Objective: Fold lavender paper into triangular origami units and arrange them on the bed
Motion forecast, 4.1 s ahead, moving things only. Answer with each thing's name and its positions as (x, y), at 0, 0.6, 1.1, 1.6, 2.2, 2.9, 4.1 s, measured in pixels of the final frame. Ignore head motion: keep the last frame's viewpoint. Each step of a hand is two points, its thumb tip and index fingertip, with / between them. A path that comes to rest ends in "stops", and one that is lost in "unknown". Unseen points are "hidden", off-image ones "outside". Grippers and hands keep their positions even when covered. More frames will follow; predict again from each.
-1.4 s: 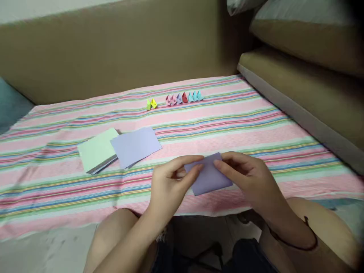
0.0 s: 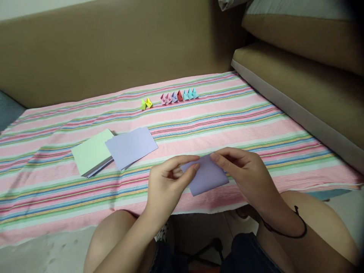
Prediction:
folded lavender paper sheet: (206, 175) (193, 160) (193, 158) stops
left hand: (197, 166)/(199, 159) (185, 154)/(184, 148) (185, 153)/(184, 148) (181, 152)/(180, 146) stops
right hand: (211, 156)/(210, 163) (195, 168)/(191, 160) (192, 164)/(190, 162) (194, 162)/(194, 167) (200, 158)/(199, 163) (206, 154)/(204, 163) (187, 168)/(187, 177)

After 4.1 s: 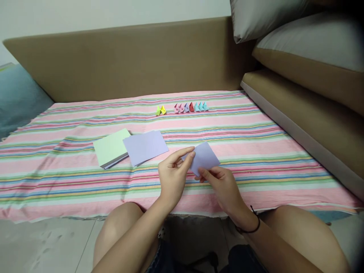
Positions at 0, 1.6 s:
left hand: (193, 153)/(193, 149) (212, 167)/(202, 167)
right hand: (198, 168)/(196, 177) (211, 163)/(210, 159)

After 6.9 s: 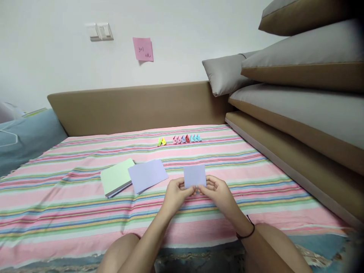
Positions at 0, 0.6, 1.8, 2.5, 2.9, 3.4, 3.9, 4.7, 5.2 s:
folded lavender paper sheet: (195, 176) (201, 174) (204, 172) (201, 178) (192, 171) (196, 173) (201, 175) (204, 185) (202, 181)
left hand: (199, 187)/(196, 188) (199, 188)/(195, 189) (194, 183)/(192, 183) (202, 187)/(199, 192) (196, 181)/(193, 185) (201, 184)/(198, 189) (202, 188)/(194, 167) (198, 182)/(198, 180) (196, 179)/(195, 183)
right hand: (197, 185)/(199, 183) (203, 180)/(205, 184) (206, 180)/(208, 183) (202, 189)/(204, 174) (213, 178)/(212, 172) (206, 182)/(207, 173) (206, 183)/(207, 190) (207, 182)/(202, 176) (209, 179)/(212, 168)

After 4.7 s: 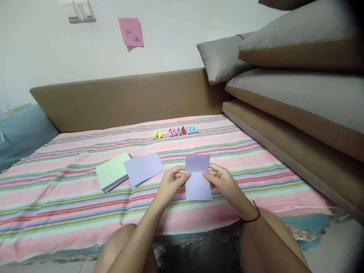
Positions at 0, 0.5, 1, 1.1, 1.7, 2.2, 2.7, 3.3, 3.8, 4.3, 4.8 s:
folded lavender paper sheet: (198, 176) (197, 172) (193, 171) (193, 171) (196, 174) (194, 183) (195, 189) (192, 188) (193, 188) (200, 182) (196, 187)
left hand: (192, 173)/(192, 172) (190, 171)/(190, 174) (191, 170)/(189, 175) (190, 170)/(189, 174) (190, 173)/(190, 171) (192, 174)/(190, 169) (194, 177)/(194, 179) (192, 177)/(193, 178) (188, 178)/(189, 180) (179, 170)/(179, 170) (191, 177)/(189, 177)
right hand: (201, 173)/(197, 167) (203, 170)/(206, 159) (198, 174)/(199, 163) (198, 175)/(198, 162) (202, 171)/(199, 169) (200, 174)/(198, 170) (197, 176)/(197, 179) (199, 176)/(198, 180) (201, 175)/(201, 182) (206, 171)/(206, 176) (203, 173)/(201, 176)

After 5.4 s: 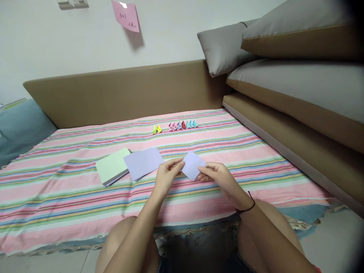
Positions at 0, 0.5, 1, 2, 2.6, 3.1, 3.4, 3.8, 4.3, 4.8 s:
folded lavender paper sheet: (193, 165) (194, 167) (195, 166) (193, 160) (188, 161) (191, 161) (196, 159) (199, 165) (203, 173) (202, 168)
left hand: (187, 162)/(186, 159) (194, 173)/(187, 161) (190, 166)/(189, 161) (200, 171)/(201, 166) (182, 163)/(183, 159) (194, 167)/(190, 156) (193, 168)/(189, 156) (189, 173)/(189, 162) (196, 173)/(198, 172) (194, 169)/(198, 166)
right hand: (198, 167)/(198, 173) (200, 165)/(201, 171) (202, 166)/(204, 171) (203, 164)/(203, 167) (205, 166)/(203, 154) (208, 162)/(201, 160) (212, 156)/(208, 160) (214, 157)/(210, 159) (214, 158)/(211, 162) (212, 166)/(210, 156)

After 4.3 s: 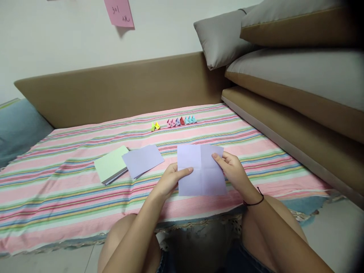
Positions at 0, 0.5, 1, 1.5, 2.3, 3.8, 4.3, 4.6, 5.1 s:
folded lavender paper sheet: (201, 169) (200, 165) (200, 170) (200, 173) (203, 176) (199, 162) (198, 177) (198, 182) (205, 182)
left hand: (195, 169)/(197, 168) (192, 166)/(196, 162) (201, 172)/(201, 167) (204, 175)/(201, 162) (207, 180)/(200, 161) (184, 162)/(186, 156) (188, 175)/(189, 169) (187, 178)/(194, 174) (199, 193)/(203, 178)
right hand: (212, 154)/(209, 158) (210, 162)/(208, 152) (205, 168)/(202, 155) (200, 175)/(199, 156) (202, 180)/(199, 156) (213, 160)/(207, 156) (207, 168)/(205, 159) (206, 170)/(206, 172) (209, 170)/(209, 174)

